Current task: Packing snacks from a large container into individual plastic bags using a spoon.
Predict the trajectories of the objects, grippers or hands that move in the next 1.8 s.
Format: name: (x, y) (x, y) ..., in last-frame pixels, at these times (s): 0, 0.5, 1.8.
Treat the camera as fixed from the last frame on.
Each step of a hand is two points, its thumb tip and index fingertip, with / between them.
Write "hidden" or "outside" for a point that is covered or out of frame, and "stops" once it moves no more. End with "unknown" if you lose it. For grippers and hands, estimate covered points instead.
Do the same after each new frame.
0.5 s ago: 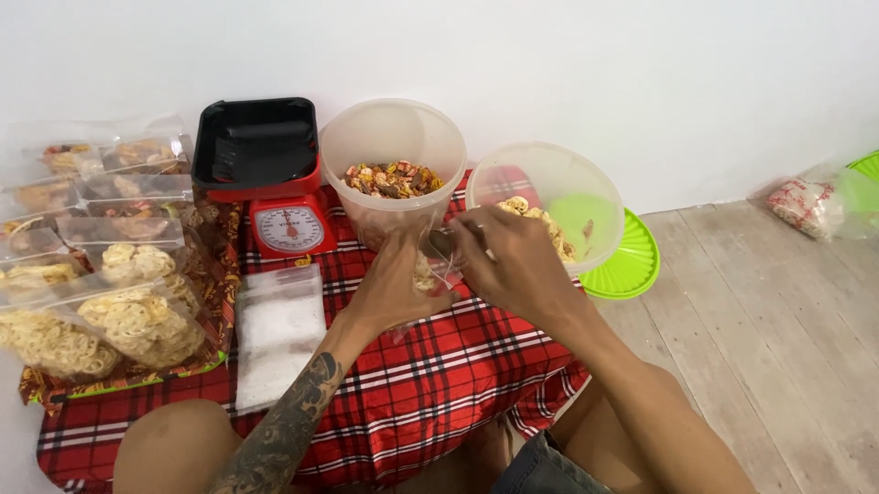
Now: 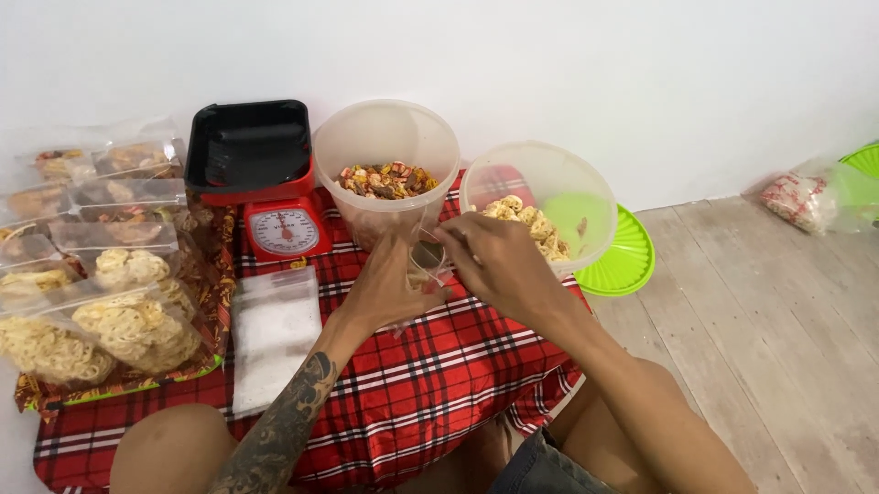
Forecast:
metal spoon: (437, 248) (501, 192) (522, 203)
right hand: (447, 237)/(437, 235) (526, 172)/(517, 181) (537, 182)/(533, 189)

